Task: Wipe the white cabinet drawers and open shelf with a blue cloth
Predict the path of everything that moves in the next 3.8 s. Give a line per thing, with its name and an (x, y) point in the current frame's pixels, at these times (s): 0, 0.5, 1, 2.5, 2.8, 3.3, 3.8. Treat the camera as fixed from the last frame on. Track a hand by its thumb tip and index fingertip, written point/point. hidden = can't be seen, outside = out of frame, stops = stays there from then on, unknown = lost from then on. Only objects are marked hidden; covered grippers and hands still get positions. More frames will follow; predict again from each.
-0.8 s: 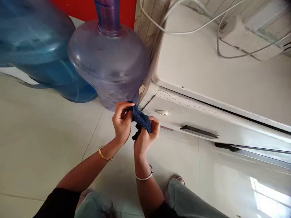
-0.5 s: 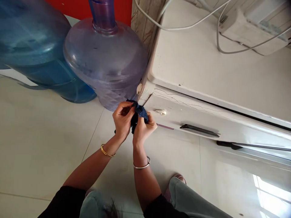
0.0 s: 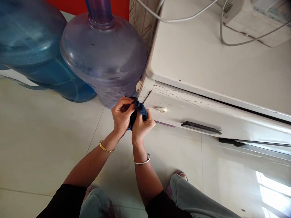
dark blue cloth: (138, 110) (140, 108) (142, 104) (140, 106) (143, 101) (141, 106) (142, 107)
left hand: (137, 105)/(134, 105) (139, 100)/(135, 102) (141, 95)/(136, 100) (140, 96)/(135, 103) (141, 95)/(135, 103) (140, 99)/(136, 103) (140, 104)/(132, 105)
right hand: (140, 111)/(137, 114) (141, 107)/(136, 113) (143, 103)/(136, 112) (140, 103)/(135, 112) (142, 102)/(136, 113) (140, 107)/(137, 117) (141, 110)/(138, 119)

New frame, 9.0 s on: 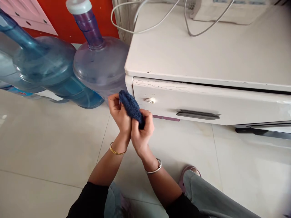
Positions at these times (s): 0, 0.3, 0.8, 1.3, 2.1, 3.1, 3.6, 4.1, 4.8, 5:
dark blue cloth: (131, 107) (140, 113) (140, 106) (143, 101) (137, 109) (140, 100) (144, 98) (140, 100) (136, 102) (141, 98)
left hand: (125, 95)/(122, 97) (132, 100)/(132, 98) (137, 99)/(136, 98) (142, 94)/(140, 95) (135, 99)/(137, 105) (141, 94)/(135, 100) (143, 93)/(137, 99) (141, 94)/(134, 101) (137, 96)/(130, 101) (140, 94)/(135, 100)
right hand: (136, 117)/(136, 111) (154, 113)/(157, 109) (149, 105)/(153, 100) (152, 104)/(149, 99) stops

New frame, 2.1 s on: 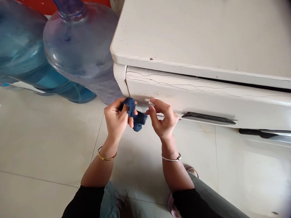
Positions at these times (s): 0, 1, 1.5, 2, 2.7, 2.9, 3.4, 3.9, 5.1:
dark blue cloth: (133, 112) (137, 102) (143, 99) (138, 102) (132, 103) (138, 99) (148, 93) (143, 97) (180, 84)
left hand: (131, 99)/(133, 107) (139, 94)/(131, 101) (141, 93)/(133, 101) (139, 94)/(129, 102) (133, 95)/(124, 102) (137, 93)/(130, 102) (148, 82)/(140, 90) (143, 90)/(134, 97) (180, 84)/(168, 91)
right hand: (151, 108)/(150, 101) (151, 108)/(152, 100) (152, 107)/(152, 100) (151, 107)/(151, 101) (150, 107)/(151, 101) (151, 107)/(151, 100) (153, 107)/(150, 102) (151, 108)/(151, 101) (152, 110)/(154, 110)

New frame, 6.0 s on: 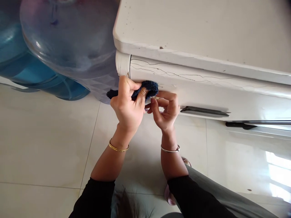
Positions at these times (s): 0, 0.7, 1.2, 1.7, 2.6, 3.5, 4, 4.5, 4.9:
dark blue cloth: (145, 90) (185, 78) (150, 89) (132, 100) (141, 101) (144, 99) (145, 101) (143, 106) (140, 105)
left hand: (147, 83)/(138, 90) (180, 76)/(167, 88) (152, 83)/(143, 92) (136, 93)/(128, 97) (144, 87)/(132, 99) (147, 87)/(135, 98) (146, 86)/(132, 99) (145, 88)/(133, 100) (143, 88)/(130, 99)

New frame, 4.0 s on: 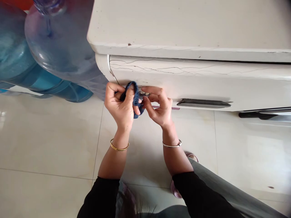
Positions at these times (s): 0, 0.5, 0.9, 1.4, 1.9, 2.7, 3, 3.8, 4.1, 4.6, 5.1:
dark blue cloth: (134, 97) (134, 102) (130, 101) (137, 94) (137, 91) (136, 99) (134, 99) (134, 96) (133, 95) (135, 99) (136, 98)
left hand: (132, 83)/(122, 96) (132, 84)/(124, 97) (129, 84)/(121, 96) (133, 82)/(125, 96) (131, 84)/(132, 95) (132, 86)/(132, 95) (130, 88)/(131, 96) (127, 89)/(130, 97) (127, 89)/(130, 97) (130, 87)/(131, 96) (131, 86)/(132, 95)

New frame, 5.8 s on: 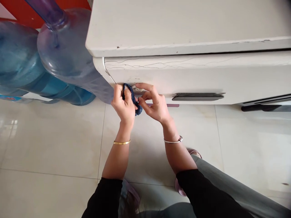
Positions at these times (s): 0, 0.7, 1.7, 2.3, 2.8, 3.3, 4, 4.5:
dark blue cloth: (132, 96) (134, 89) (135, 82) (127, 109) (133, 111) (106, 105) (127, 90) (134, 84)
left hand: (128, 81)/(129, 91) (128, 80)/(131, 89) (137, 75)/(135, 86) (124, 101)/(117, 107) (120, 105)/(119, 103) (110, 89)/(108, 89) (120, 77)/(123, 82) (128, 73)/(131, 76)
right hand: (141, 99)/(136, 86) (142, 99)/(136, 86) (142, 99)/(138, 86) (126, 112)/(131, 110) (145, 114)/(149, 111) (135, 110)/(135, 111) (139, 89)/(145, 95) (143, 89)/(145, 95)

